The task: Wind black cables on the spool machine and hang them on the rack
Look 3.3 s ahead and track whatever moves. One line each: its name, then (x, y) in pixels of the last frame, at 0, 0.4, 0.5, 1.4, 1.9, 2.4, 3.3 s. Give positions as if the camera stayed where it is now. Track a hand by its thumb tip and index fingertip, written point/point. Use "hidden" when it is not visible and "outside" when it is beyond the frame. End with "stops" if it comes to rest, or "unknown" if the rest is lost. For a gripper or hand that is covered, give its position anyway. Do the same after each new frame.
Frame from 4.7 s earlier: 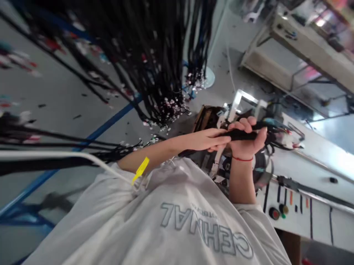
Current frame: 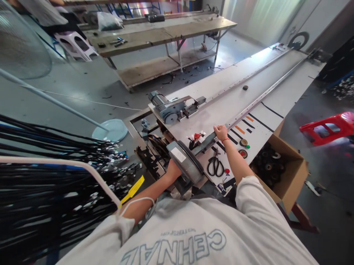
black cable bundle with connectors: (192, 144) (190, 145) (176, 168) (152, 187) (171, 173) (170, 175) (172, 173)
left hand: (183, 162)/(186, 162) (181, 167)/(179, 159) (178, 169)/(174, 161) (155, 189)/(152, 192) (168, 175)/(164, 184) (163, 182)/(161, 190) (164, 179)/(162, 187)
right hand: (214, 125)/(215, 133) (232, 138)/(230, 132) (244, 146)/(243, 140) (233, 164)/(247, 166) (231, 168)/(245, 172) stops

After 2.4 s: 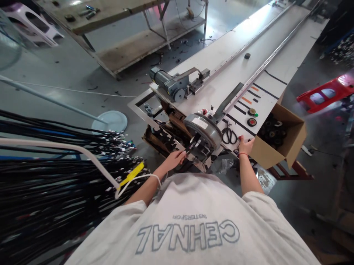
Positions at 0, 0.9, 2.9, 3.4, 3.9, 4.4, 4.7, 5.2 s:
black cable bundle with connectors: (190, 147) (191, 145) hidden (180, 155) (189, 149) (184, 155) (181, 155) (187, 149)

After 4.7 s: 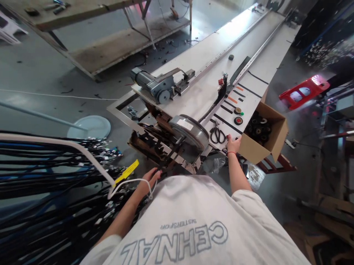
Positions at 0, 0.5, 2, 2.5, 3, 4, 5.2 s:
black cable bundle with connectors: (169, 158) (175, 151) (209, 113) (208, 107) (206, 109) (214, 111) (212, 113)
black scissors: (217, 133) (217, 133) (217, 133) (211, 159) (199, 170) (216, 139) (216, 139)
left hand: (162, 170)/(161, 173) (172, 156)/(171, 161) (187, 142)/(184, 148) (174, 134)/(170, 130) (173, 139)/(167, 142) (184, 144)/(183, 144) (175, 152)/(175, 154)
right hand: (229, 135)/(241, 137) (229, 135)/(241, 137) (204, 128)/(202, 131) (206, 158)/(202, 157) (198, 156)/(197, 174) (236, 118)/(241, 116) (229, 117)/(234, 112)

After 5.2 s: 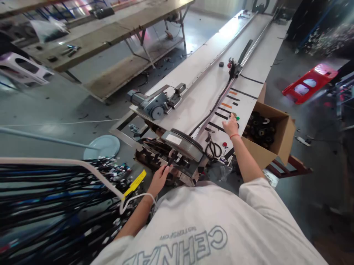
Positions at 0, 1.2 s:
black cable bundle with connectors: (205, 121) (198, 126)
right hand: (224, 124)/(229, 117) (169, 157)/(164, 148)

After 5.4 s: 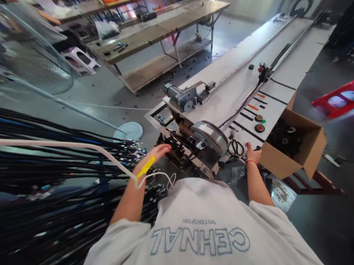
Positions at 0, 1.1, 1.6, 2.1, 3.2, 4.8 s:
black cable bundle with connectors: (230, 118) (188, 162) (199, 156) (196, 155) (192, 159) (194, 157)
left hand: (177, 151)/(176, 149) (189, 166)/(188, 168) (197, 155)/(196, 162) (199, 159)/(197, 163) (193, 171)/(192, 171) (198, 161)/(197, 163)

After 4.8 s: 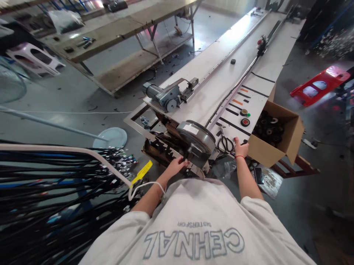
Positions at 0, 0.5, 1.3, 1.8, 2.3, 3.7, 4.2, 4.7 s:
black cable bundle with connectors: (184, 158) (177, 169) (177, 167) (183, 156) (178, 161) (183, 158) stops
left hand: (188, 162)/(187, 163) (177, 179)/(174, 181) (173, 173)/(175, 173) (184, 159)/(185, 160) (177, 171)/(177, 174) (184, 150)/(189, 156) (189, 148)/(190, 152) (190, 151)/(191, 153)

